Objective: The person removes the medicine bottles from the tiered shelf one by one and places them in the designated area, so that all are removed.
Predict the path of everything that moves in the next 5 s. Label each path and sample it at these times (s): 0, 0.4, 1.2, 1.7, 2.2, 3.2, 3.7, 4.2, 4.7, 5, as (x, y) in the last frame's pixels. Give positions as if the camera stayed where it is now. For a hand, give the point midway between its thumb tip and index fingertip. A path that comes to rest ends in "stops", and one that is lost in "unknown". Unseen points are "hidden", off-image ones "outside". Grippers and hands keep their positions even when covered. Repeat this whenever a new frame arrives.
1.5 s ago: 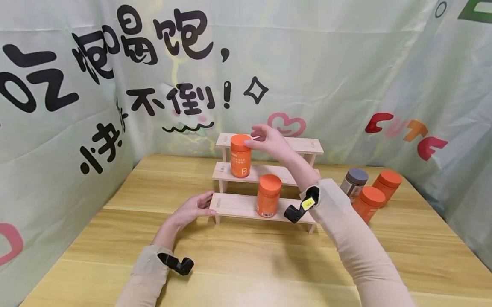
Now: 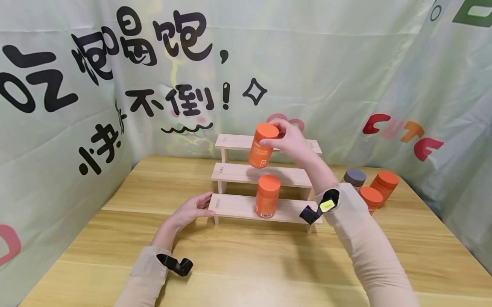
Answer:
orange medicine bottle: (263, 146) (288, 145) (351, 154) (384, 159) (410, 175) (398, 205) stops
right hand: (267, 134) (294, 133) (363, 142) (398, 148) (421, 161) (412, 196) (410, 198) (419, 190) (429, 174) (416, 165)

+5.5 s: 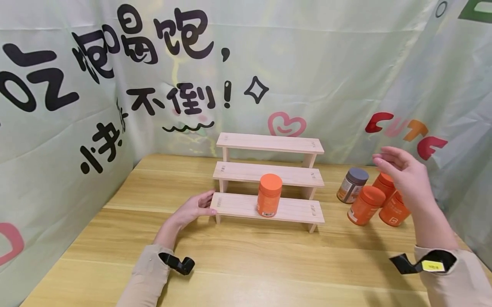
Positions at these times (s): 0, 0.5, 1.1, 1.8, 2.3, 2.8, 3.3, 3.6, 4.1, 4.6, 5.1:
orange medicine bottle: (269, 195) (269, 195) (269, 195) (269, 195) (269, 195) (273, 195) (286, 193) (300, 193) (328, 196) (363, 203) (387, 213)
right hand: (383, 154) (331, 158) (289, 176) (274, 185) (273, 187) (277, 185) (293, 182) (307, 182) (337, 186) (374, 192) (400, 204)

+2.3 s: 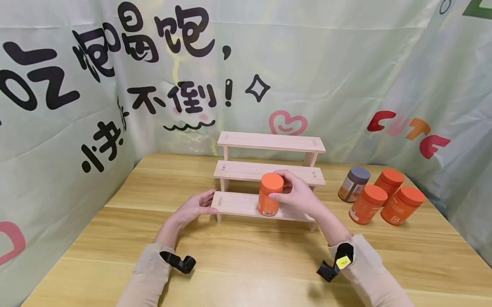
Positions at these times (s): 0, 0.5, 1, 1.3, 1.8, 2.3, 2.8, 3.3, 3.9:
orange medicine bottle: (270, 194) (274, 194) (287, 192) (301, 192) (330, 195) (364, 202) (388, 212) (400, 219) hidden
right hand: (274, 186) (278, 185) (294, 182) (308, 181) (339, 185) (376, 192) (402, 203) (412, 209) unknown

